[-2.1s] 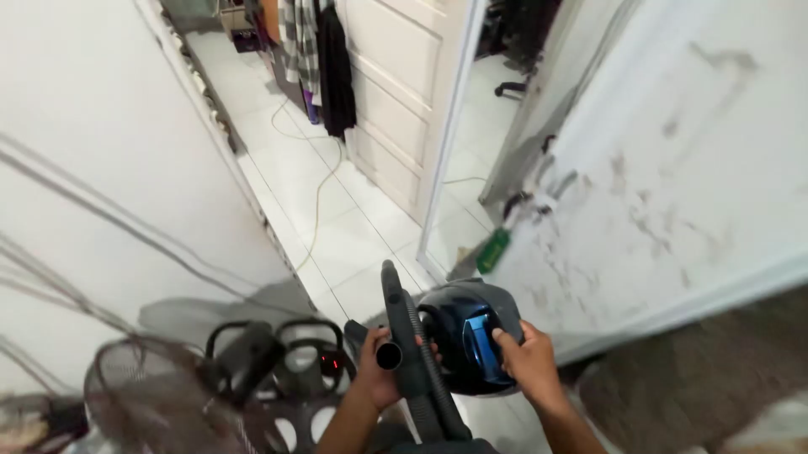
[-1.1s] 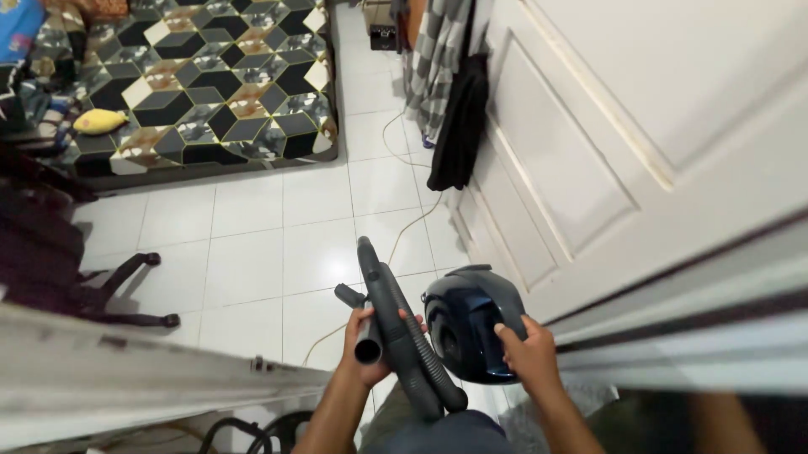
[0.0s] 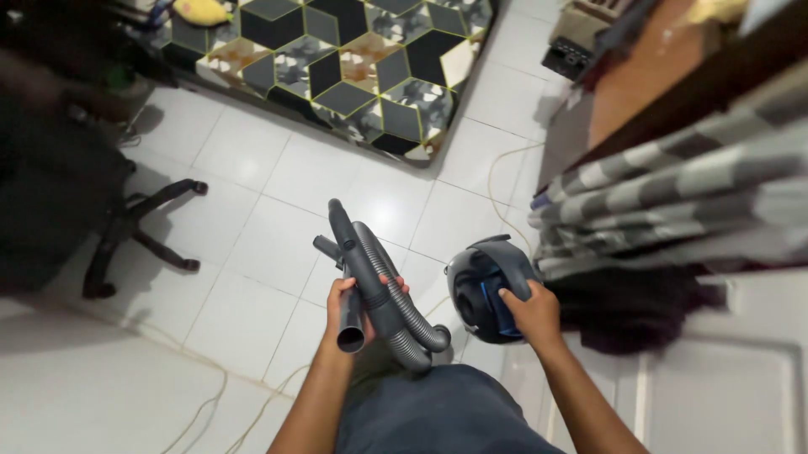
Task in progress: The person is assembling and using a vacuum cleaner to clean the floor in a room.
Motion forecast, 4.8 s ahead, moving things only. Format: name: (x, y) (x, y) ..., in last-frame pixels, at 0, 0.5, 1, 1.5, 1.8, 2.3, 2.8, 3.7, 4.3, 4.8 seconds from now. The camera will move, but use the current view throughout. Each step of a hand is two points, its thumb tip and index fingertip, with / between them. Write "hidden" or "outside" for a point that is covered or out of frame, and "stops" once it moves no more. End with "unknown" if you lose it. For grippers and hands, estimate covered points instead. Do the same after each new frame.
blue canister vacuum cleaner: (491, 290) (407, 177) (386, 162) (389, 162) (401, 184) stops
gray vacuum hose with handle: (389, 296) (326, 189) (333, 164) (350, 158) (350, 161) (346, 169) (341, 169) (485, 169) (508, 198) (507, 161)
black vacuum wand with floor nozzle: (346, 293) (299, 192) (318, 181) (334, 167) (335, 166) (334, 175) (331, 175) (345, 187) (330, 184) (330, 142)
left hand: (350, 279)/(384, 279) (301, 186)/(326, 185) (317, 166)/(337, 169) (331, 163)/(350, 164) (330, 165)/(349, 163) (329, 173)/(346, 171) (327, 169)/(345, 167) (349, 200)/(350, 203) (322, 208)/(326, 210) (322, 193)/(325, 199)
right hand: (502, 289)/(519, 287) (437, 209)/(452, 189) (413, 188)/(414, 189) (425, 189)/(426, 188) (443, 194)/(444, 194) (452, 190)/(456, 189) (370, 198)/(363, 176) (503, 178)/(499, 178) (526, 213)/(529, 211) (519, 177)/(512, 181)

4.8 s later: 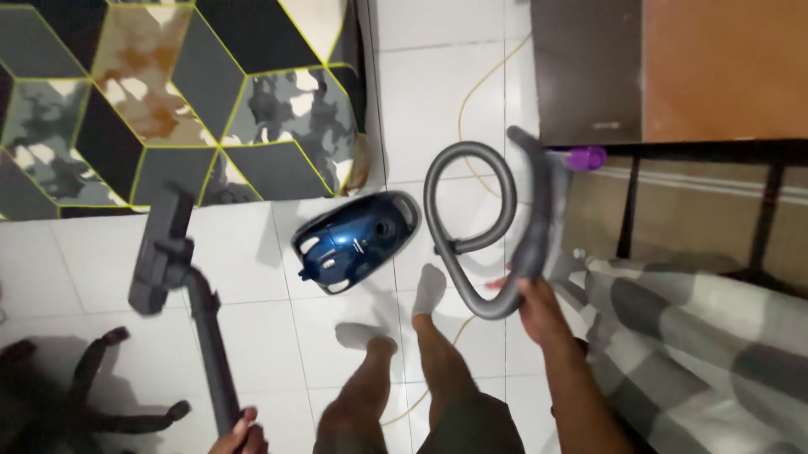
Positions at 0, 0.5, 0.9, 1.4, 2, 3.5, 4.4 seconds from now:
gray vacuum hose with handle: (492, 227) (455, 264) (470, 286) (462, 295) (472, 234) (449, 178) (443, 176)
black vacuum wand with floor nozzle: (202, 309) (306, 202) (391, 128) (402, 76) (461, 91) (433, 76) (432, 91)
left hand: (241, 421)/(251, 418) (331, 260)/(331, 274) (399, 154)/(404, 173) (417, 97)/(426, 113) (469, 114)/(467, 126) (439, 112)/(450, 124) (429, 126)/(445, 136)
right hand: (527, 277)/(514, 262) (499, 311)/(464, 296) (477, 400)/(484, 379) outside/(468, 426) (472, 379)/(486, 352) (452, 259)/(460, 252) (441, 259)/(452, 249)

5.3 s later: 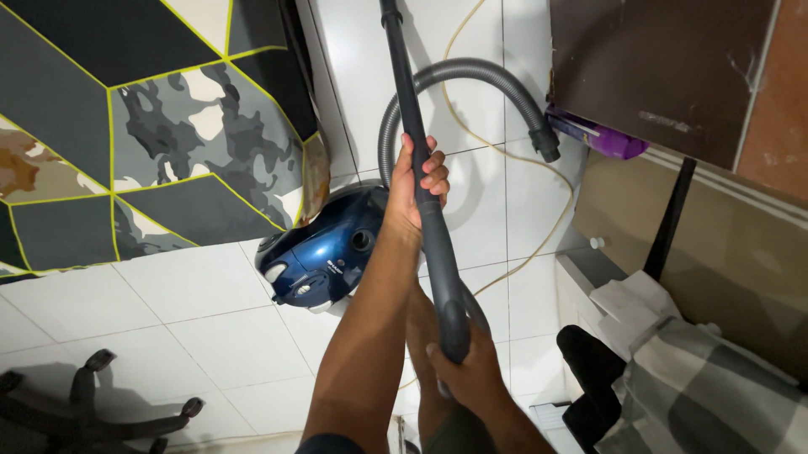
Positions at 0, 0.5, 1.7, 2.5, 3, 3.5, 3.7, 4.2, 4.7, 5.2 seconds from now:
gray vacuum hose with handle: (436, 212) (441, 208) (475, 250) (447, 342) (446, 377) (460, 360) (476, 357) (445, 362) (448, 363) (457, 326)
black vacuum wand with floor nozzle: (404, 78) (412, 68) hidden hidden hidden outside outside outside hidden hidden
left hand: (403, 135)/(429, 144) (420, 141)/(446, 154) (407, 231)/(387, 240) (351, 402)/(361, 391) outside outside/(455, 452) outside/(515, 448) (372, 311)/(404, 291) (445, 434)/(434, 392) (403, 359)/(390, 336)
right hand: (433, 347)/(448, 321) (447, 320)/(464, 290) (546, 204)/(486, 226) (506, 216)/(472, 238) (500, 213)/(470, 233) (471, 226)/(471, 238) (441, 221)/(422, 228) (436, 407)/(435, 353) (418, 306)/(427, 287) (382, 283)/(391, 264)

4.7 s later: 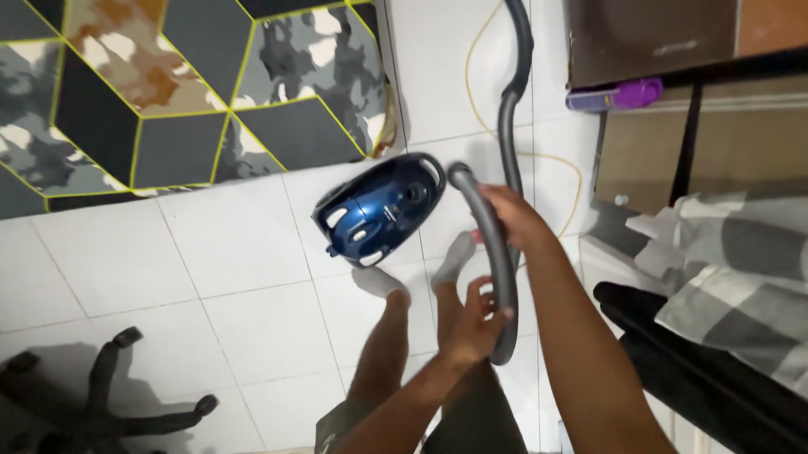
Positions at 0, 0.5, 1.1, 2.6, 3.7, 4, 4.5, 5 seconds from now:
gray vacuum hose with handle: (505, 259) (506, 242) (506, 216) (465, 215) stops
black power cord with plug: hidden hidden hidden hidden hidden hidden (362, 251) (328, 280)
left hand: (509, 311)/(495, 280) (453, 284)/(440, 266) (405, 227)/(381, 188) (359, 296)/(355, 292) (356, 257)/(359, 253) (351, 256)/(356, 253) (375, 250)/(378, 246) (307, 302)/(306, 294)
right hand: (484, 190)/(484, 191) (439, 202)/(446, 188) (425, 193)/(425, 194) (371, 261)/(357, 236) (376, 260)/(361, 221) (375, 259)/(360, 221) (390, 251)/(377, 210) (399, 250)/(386, 208)

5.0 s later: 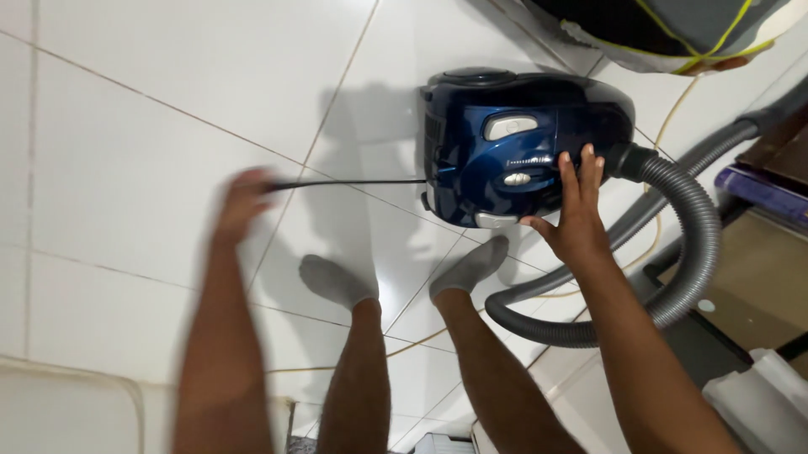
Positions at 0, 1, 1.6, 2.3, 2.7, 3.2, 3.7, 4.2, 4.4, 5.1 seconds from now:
black power cord with plug: (328, 183) (246, 187) (189, 194) (120, 227) (197, 196) (191, 188) (170, 137) (212, 278) (222, 272) (210, 271)
left hand: (264, 191)/(266, 177) (274, 181)/(278, 177) (370, 205)/(374, 193) (89, 217)/(104, 227) (390, 177)/(397, 186) (245, 178)/(249, 176) (298, 212)/(281, 218) (363, 222)/(349, 227) (408, 195)/(414, 202) (391, 194)/(402, 205)

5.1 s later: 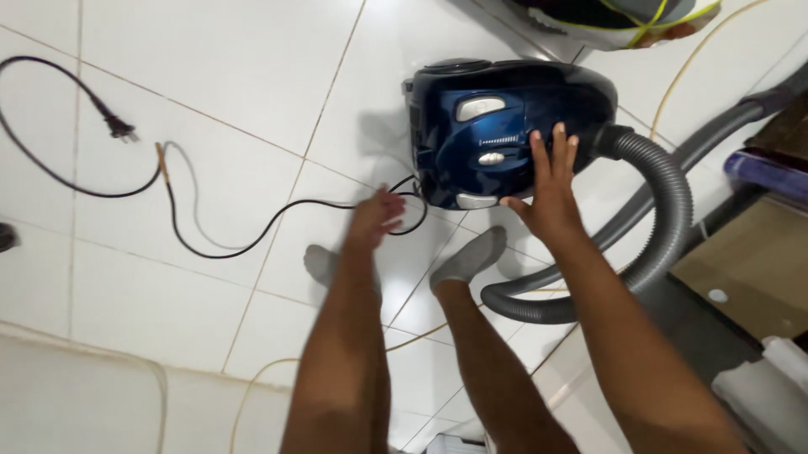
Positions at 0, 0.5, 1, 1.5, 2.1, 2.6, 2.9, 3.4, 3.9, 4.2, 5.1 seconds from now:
black power cord with plug: (215, 255) (241, 259) (69, 310) outside hidden hidden hidden hidden hidden hidden hidden
left hand: (383, 186)/(395, 197) (359, 173)/(365, 170) outside outside unknown
right hand: (501, 206)/(534, 132) (502, 208)/(536, 135) (504, 212)/(537, 139) outside unknown

